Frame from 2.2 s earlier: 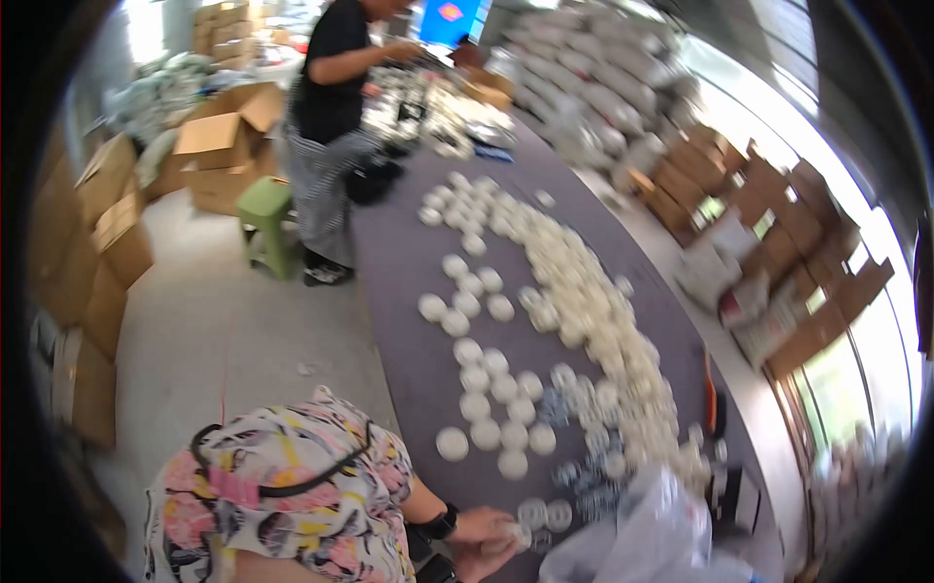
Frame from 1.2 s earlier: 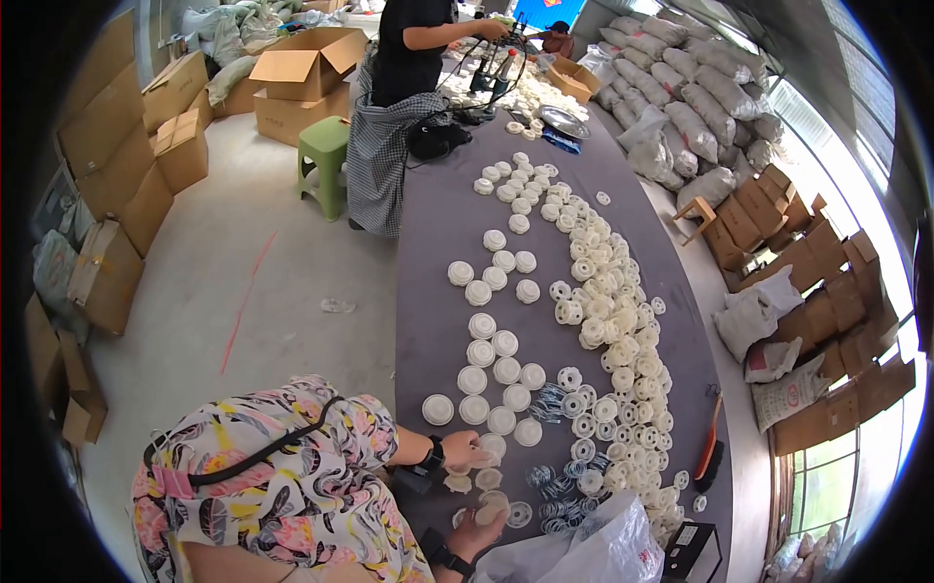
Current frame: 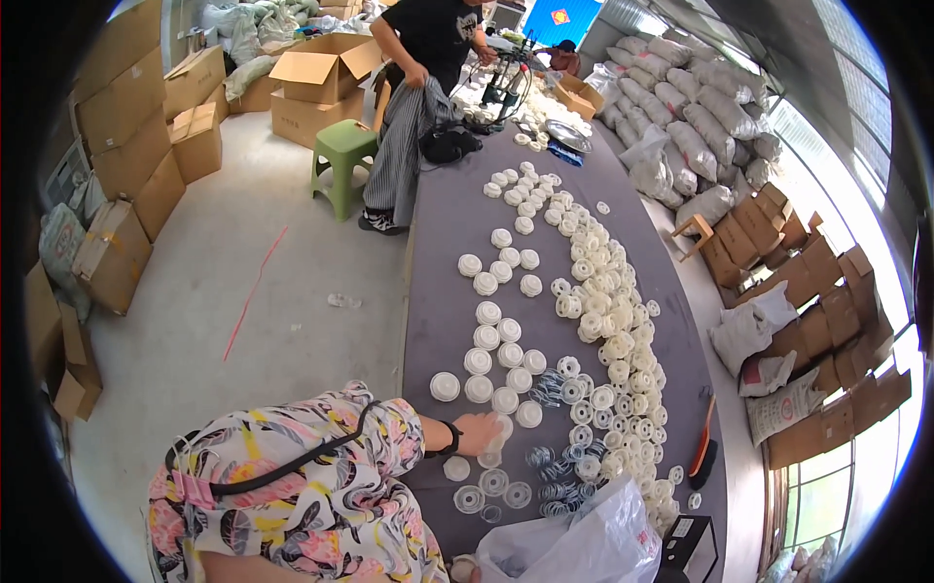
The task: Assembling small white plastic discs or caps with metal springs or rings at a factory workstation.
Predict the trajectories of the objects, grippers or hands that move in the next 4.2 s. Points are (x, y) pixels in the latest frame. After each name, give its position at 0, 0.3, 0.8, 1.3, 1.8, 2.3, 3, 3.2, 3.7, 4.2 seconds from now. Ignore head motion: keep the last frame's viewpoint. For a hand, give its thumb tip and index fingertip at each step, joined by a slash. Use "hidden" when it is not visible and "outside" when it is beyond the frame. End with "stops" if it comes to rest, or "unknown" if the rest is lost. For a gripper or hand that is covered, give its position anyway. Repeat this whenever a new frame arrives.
white plastic cap: hidden (486, 427) (503, 479) (502, 478) (502, 478) (502, 478) (502, 478) (502, 478) (493, 474) (483, 471)
white plastic cap: hidden (460, 565) (451, 567) (453, 566) (442, 557) (457, 546) (486, 508) (496, 508) (510, 484) (507, 472)
small white scalloped cap: hidden hidden hidden hidden hidden hidden (457, 556) (454, 554) (450, 556) (463, 526)
left hand: (481, 451)/(493, 430) (482, 438)/(489, 416) (490, 484)/(510, 471) (467, 501)/(492, 485) (449, 498)/(476, 495) (448, 551)/(479, 546) (471, 512)/(499, 506) (487, 515)/(504, 500) (496, 486)/(520, 478) (443, 500)/(480, 479)
right hand: (480, 540)/(479, 532) (446, 560)/(461, 558) (468, 568)/(457, 555) (468, 568)/(455, 553) (458, 559)/(446, 546) (470, 547)/(453, 529) (466, 553)/(454, 538) (463, 550)/(450, 538) (462, 555)/(448, 541) (447, 515)/(469, 516)

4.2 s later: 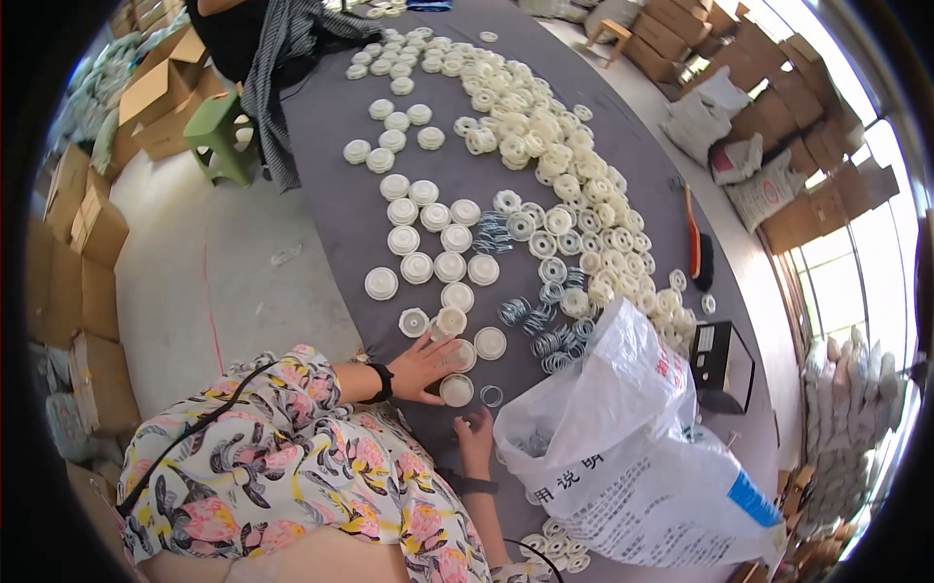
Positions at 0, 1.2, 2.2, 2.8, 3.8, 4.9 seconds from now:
white plastic cap: (457, 389) (423, 237) hidden hidden hidden hidden
white plastic cap: (490, 343) (476, 242) (505, 257) stops
small white scalloped cap: (471, 421) (490, 339) (490, 339) (411, 320) hidden hidden
small white scalloped cap: (413, 322) hidden (369, 117) (369, 117) (369, 117) (374, 133)
small white scalloped cap: hidden (411, 270) (415, 248) (406, 303) (435, 334) (435, 325)
right hand: (455, 415)/(480, 404) (412, 264)/(469, 238) (463, 328)/(509, 328) (422, 308)/(423, 321) (461, 327)/(439, 329) (458, 320)/(440, 326)

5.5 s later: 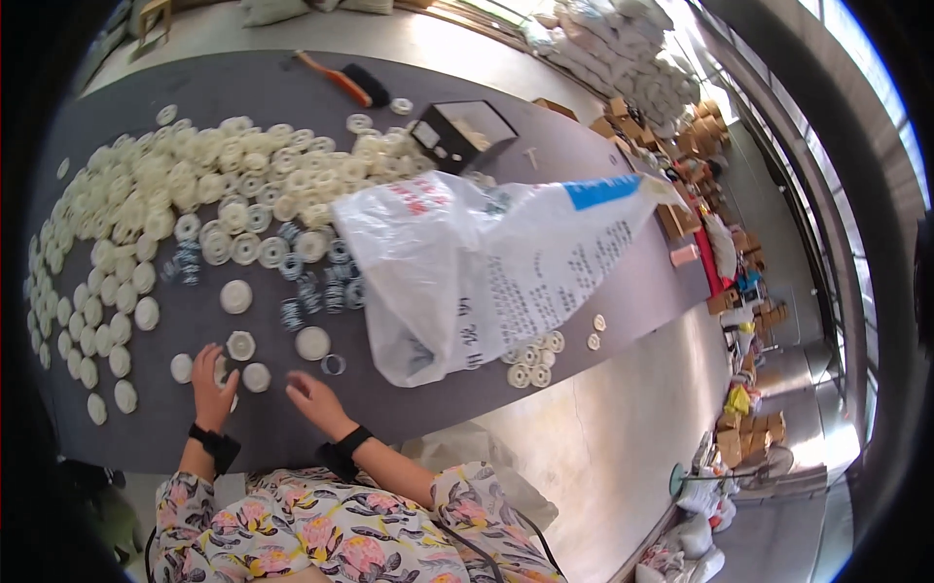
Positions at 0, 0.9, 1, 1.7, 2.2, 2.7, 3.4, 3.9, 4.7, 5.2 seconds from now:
white printed sack of springs: (474, 270) (474, 270) (474, 270) (496, 257) (484, 248) (535, 222) (569, 203) (606, 210) (545, 242) (577, 225)
left hand: (233, 378)/(218, 347) (371, 345)/(351, 310) (367, 341)/(347, 307) (374, 354)/(352, 344) (394, 362)/(376, 358) (449, 250)/(428, 258) (574, 197)/(552, 197) (606, 239)/(592, 235) (523, 297)/(502, 289) (407, 300)/(370, 288)
right hand: (289, 390)/(289, 375) (497, 410)/(495, 407) (498, 406)/(498, 402) (594, 236)/(614, 226) (587, 228)/(595, 219) (639, 228)/(638, 218) (656, 199)/(646, 195) (697, 227)/(694, 225) (683, 218)/(686, 218) (621, 279)/(624, 269)

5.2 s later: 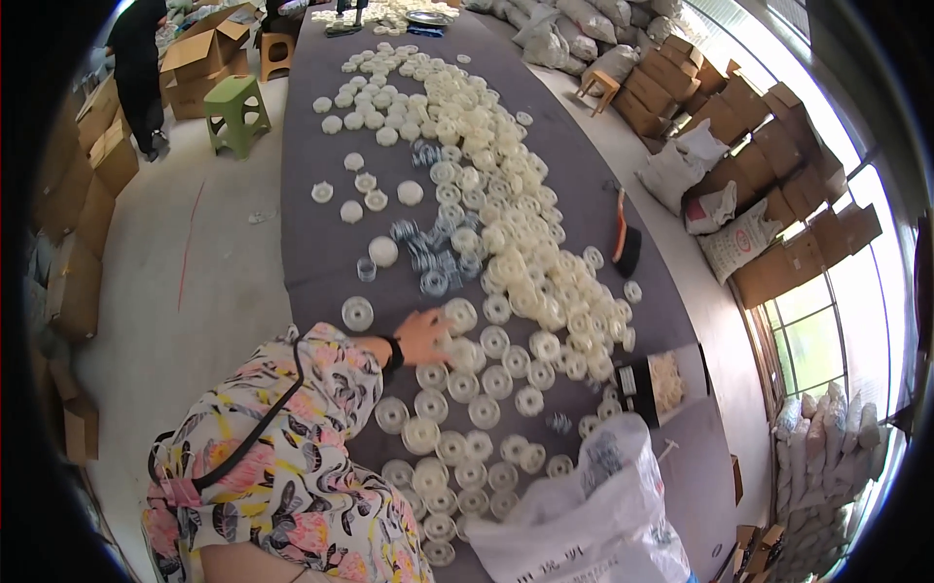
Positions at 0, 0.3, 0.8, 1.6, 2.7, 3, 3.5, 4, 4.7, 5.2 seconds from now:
black open box: (663, 383) (663, 383) (663, 383) (663, 383) (675, 426) stops
left hand: (448, 358)/(449, 319) (388, 258)/(396, 232) (414, 257)/(437, 225) (497, 356)/(526, 343) (574, 365)/(596, 361) (530, 380)/(564, 372) (443, 367)/(490, 352) (433, 392)/(473, 383) (443, 402)/(474, 392) (497, 409)/(530, 395)
right hand: outside (445, 466)/(475, 463) (514, 360)/(542, 351) (515, 470)/(535, 472) (652, 457)/(662, 450) (539, 394)/(565, 382) (489, 487)/(511, 489) (365, 487)/(386, 517) (418, 542)/(429, 553) (430, 548)/(441, 561)

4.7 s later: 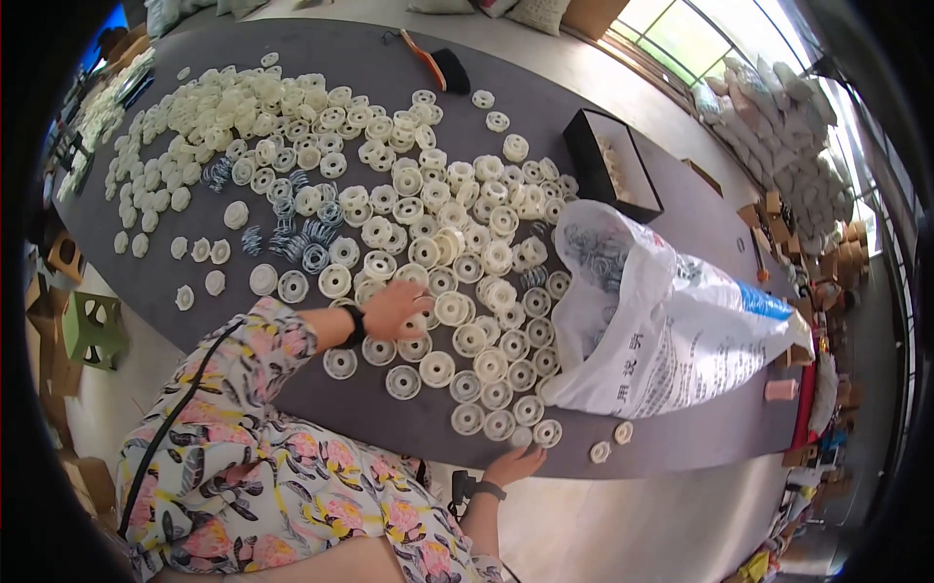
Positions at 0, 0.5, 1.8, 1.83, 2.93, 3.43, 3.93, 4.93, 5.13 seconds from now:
left hand: (418, 334)/(431, 301) (462, 293)/(474, 257) (428, 122)/(415, 109) (429, 125)/(416, 108) (426, 248)/(442, 217) (423, 230)/(426, 221) (414, 257)/(432, 250) (392, 319)/(411, 280) (398, 319)/(411, 279)
right hand: (524, 444)/(540, 442) (536, 437)/(555, 436) (557, 384)/(566, 391) (557, 377)/(567, 384) (548, 439)/(563, 441) stops

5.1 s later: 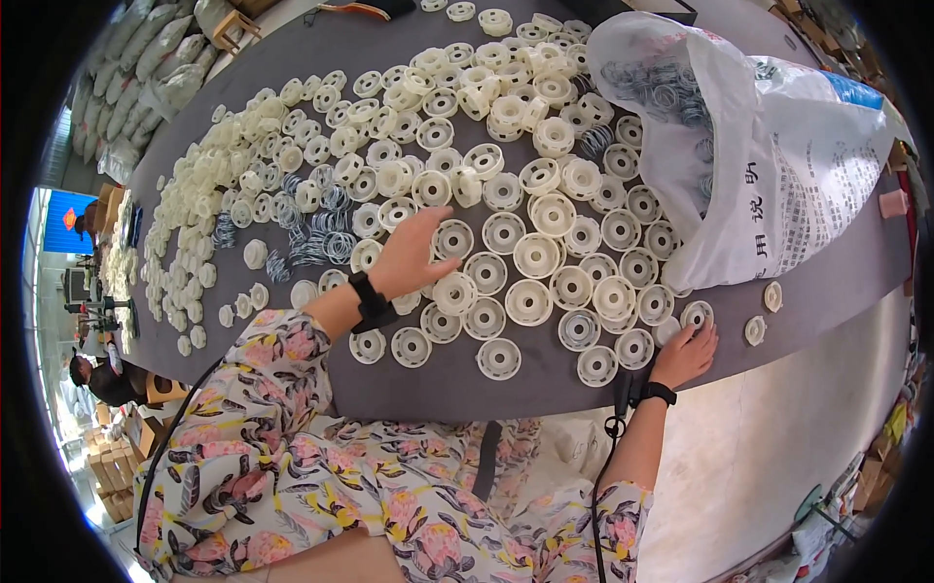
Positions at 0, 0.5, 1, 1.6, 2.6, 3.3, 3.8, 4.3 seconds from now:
white slotted plastic disc: (454, 293) (443, 374) (450, 376) stops
white slotted plastic disc: hidden (390, 294) (393, 297) (385, 387) (385, 374) stops
white slotted plastic disc: hidden (411, 251) (411, 251) (411, 251) (411, 251) (411, 251) (395, 249) (433, 279)
left hand: (455, 261)/(448, 209) (448, 398)/(458, 363) (402, 330)/(405, 301) (385, 391)/(383, 389) (353, 391)/(350, 379) (417, 274)/(432, 243) (394, 274)/(409, 231) (439, 306)/(449, 255)

